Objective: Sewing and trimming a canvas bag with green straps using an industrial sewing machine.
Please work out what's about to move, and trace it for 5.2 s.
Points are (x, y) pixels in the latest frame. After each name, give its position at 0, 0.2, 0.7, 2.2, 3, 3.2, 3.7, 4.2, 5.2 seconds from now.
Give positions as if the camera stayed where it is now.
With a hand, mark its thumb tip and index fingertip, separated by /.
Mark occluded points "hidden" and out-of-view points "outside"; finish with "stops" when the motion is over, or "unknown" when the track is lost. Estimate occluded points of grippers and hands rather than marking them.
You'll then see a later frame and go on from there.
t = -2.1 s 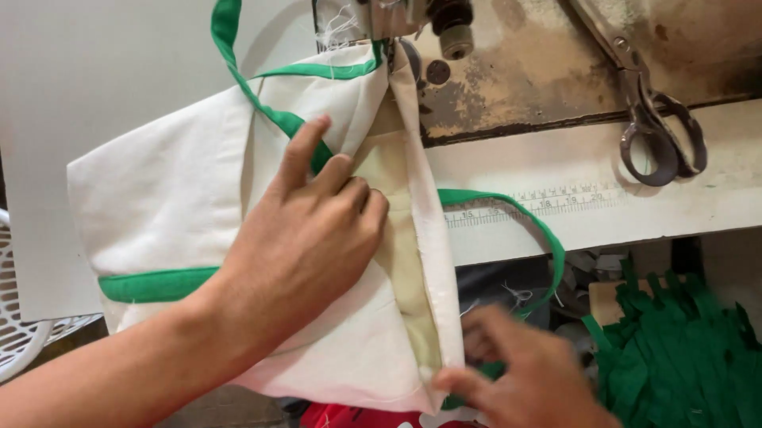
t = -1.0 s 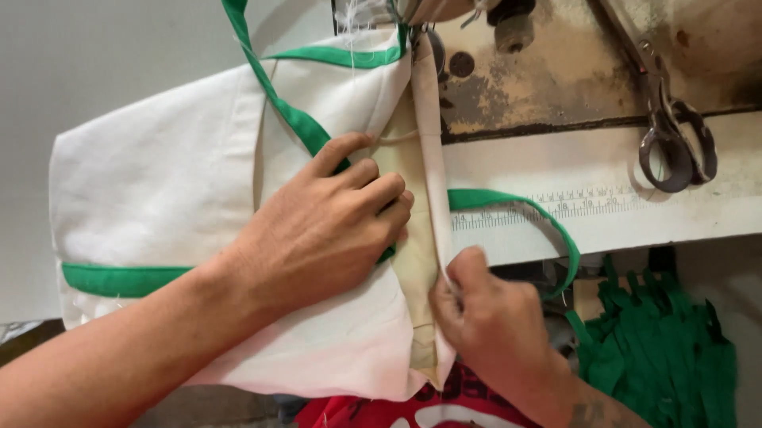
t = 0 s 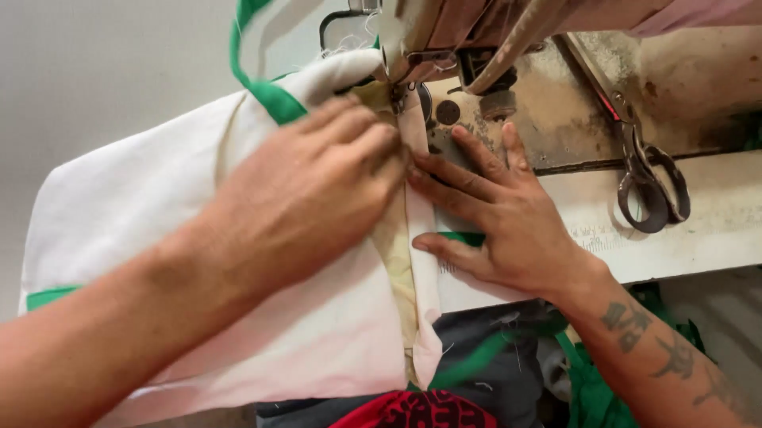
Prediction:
white canvas bag with green straps: (226, 244) (230, 240) (224, 245) (227, 207) (232, 245) (229, 243) (239, 241) (281, 267) (257, 293)
left hand: (362, 195)/(401, 148) (381, 207)/(392, 192) (389, 221)/(406, 181) (381, 366)/(403, 334) (373, 230)/(413, 179) (346, 172)/(305, 159) (258, 133)/outside (288, 91)/(299, 139) (323, 239)/(290, 156)
right hand: (419, 245)/(410, 175) (420, 245)/(414, 173) (414, 243)/(408, 181) (518, 218)/(545, 133) (557, 302)/(568, 276) (514, 302)/(516, 279) (233, 129)/(286, 71) (367, 153)/(385, 100) (454, 233)/(456, 218)

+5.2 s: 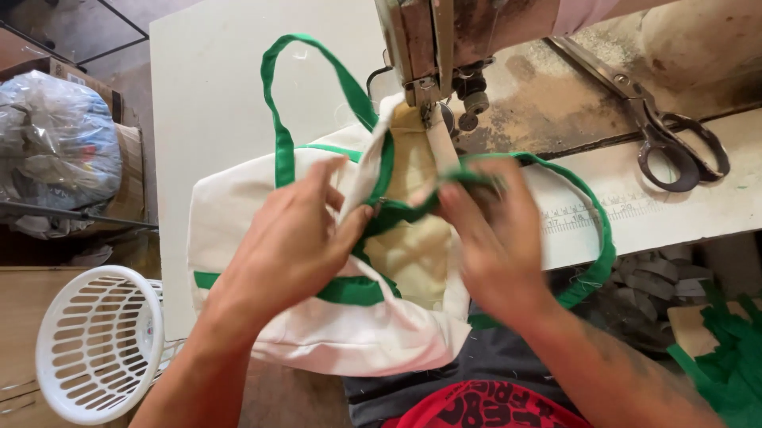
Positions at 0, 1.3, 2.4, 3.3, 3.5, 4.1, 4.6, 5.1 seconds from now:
white canvas bag with green straps: (327, 244) (341, 278) (337, 256) (341, 256) (338, 257) (338, 246) stops
left hand: (367, 212)/(346, 164) (383, 374)/(407, 310) (441, 317)/(432, 306) (449, 318)/(445, 312) (448, 318)/(446, 313) (530, 272)/(545, 212) (434, 196)/(439, 181) (448, 242)/(438, 175)
right hand: (443, 188)/(450, 182) (605, 187)/(553, 177) (480, 369)/(495, 376) (473, 339)/(463, 319) (465, 331)/(466, 324) (468, 337)/(471, 337) (460, 336)/(468, 338) (461, 342)/(472, 345)

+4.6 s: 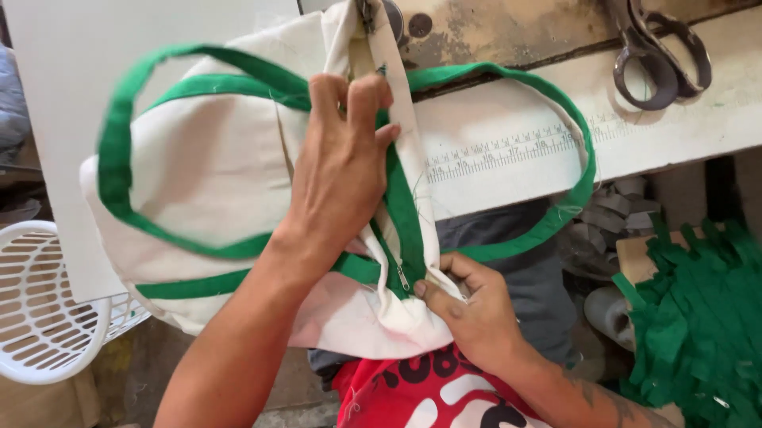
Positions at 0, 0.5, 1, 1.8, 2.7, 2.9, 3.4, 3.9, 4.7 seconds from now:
white canvas bag with green straps: (268, 190) (267, 193) (254, 191) (258, 193) (260, 189) (253, 189) (243, 174) (239, 169) (238, 164)
left hand: (382, 125)/(383, 102) (402, 182)/(387, 99) (370, 145)/(388, 68) (389, 144)/(359, 65) (397, 156)/(377, 71) (402, 162)/(378, 67) (398, 162)/(373, 65) (397, 158)/(372, 84) (382, 152)/(370, 93)
right hand: (418, 284)/(426, 286) (419, 291)/(430, 293) (422, 290)/(432, 297) (420, 290)/(432, 296) (432, 292)/(446, 257) (453, 318)/(449, 342) (404, 120)/(387, 65) (404, 132)/(380, 57) (407, 132)/(386, 55)

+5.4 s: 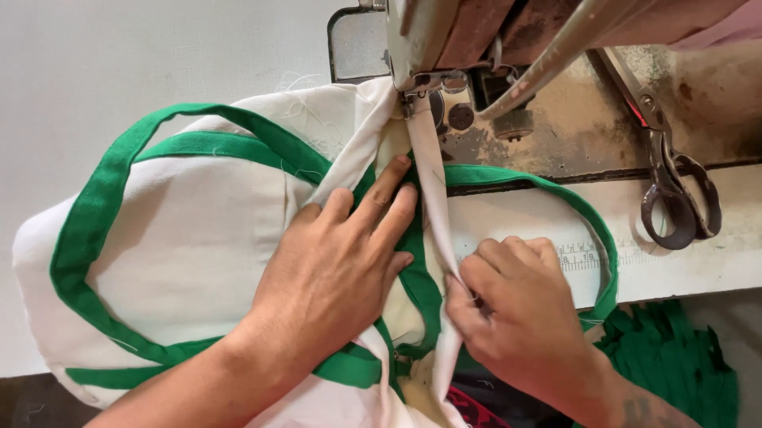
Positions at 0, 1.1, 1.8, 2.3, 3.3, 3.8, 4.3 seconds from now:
white canvas bag with green straps: (238, 262) (233, 263) (228, 264) (228, 247) (233, 228) (229, 248) (247, 285)
left hand: (407, 256)/(411, 185) (408, 262)/(407, 188) (413, 260)/(409, 186) (408, 246)/(406, 176) (403, 212)/(399, 151) (416, 259)/(411, 186) outside
right hand: (451, 280)/(478, 297) (428, 284)/(448, 296) (427, 235)/(410, 176) (424, 223)/(409, 165) (423, 191)/(413, 139) (424, 188)/(427, 121) outside/(391, 392)

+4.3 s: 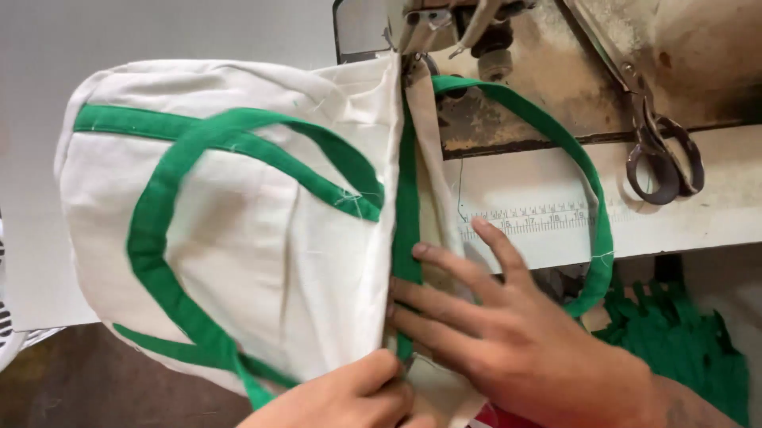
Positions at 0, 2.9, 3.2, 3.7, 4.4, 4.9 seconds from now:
white canvas bag with green straps: (262, 226) (267, 196) (268, 187) (263, 181) (261, 207) (261, 208)
large metal scissors: (641, 107) (501, 398) (464, 369) (461, 359) (665, 107) (664, 115)
left hand: (407, 407)/(399, 411) (411, 266)/(398, 167) (418, 265)/(391, 143) (419, 262)/(389, 141) (409, 267)/(404, 207) (418, 243)/(407, 201)
right hand: (429, 345)/(392, 316) outside/(536, 427) outside/(485, 389) outside/(475, 367) (669, 163)/(673, 111) (439, 323)/(460, 325)

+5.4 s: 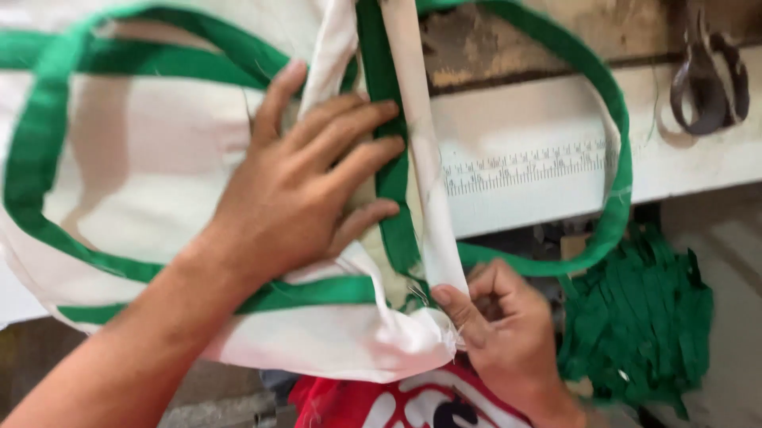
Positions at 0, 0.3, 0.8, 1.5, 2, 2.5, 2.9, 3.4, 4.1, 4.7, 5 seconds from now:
white canvas bag with green straps: (208, 172) (205, 175) (208, 153) (197, 148) (196, 136) (178, 107) (198, 117) (207, 162) (230, 125) (225, 128) (215, 139)
left hand: (406, 203)/(395, 150) (412, 209)/(406, 149) (415, 185)/(403, 134) (408, 199)/(392, 109) (404, 189)/(391, 97) (393, 137)/(384, 39) (423, 310)/(396, 279) (469, 361)/(451, 304) (368, 87)/(384, 73) (419, 224)/(418, 200) (396, 237)/(409, 209)
right hand: (440, 294)/(475, 316) (455, 296)/(481, 327) (427, 294)/(434, 304) (413, 184)/(398, 87) (415, 175)/(395, 88) (408, 122)/(389, 29) (443, 108)/outside (432, 257)/(448, 266) (409, 264)/(439, 280) (444, 244)/(462, 262) (446, 243)/(477, 269)

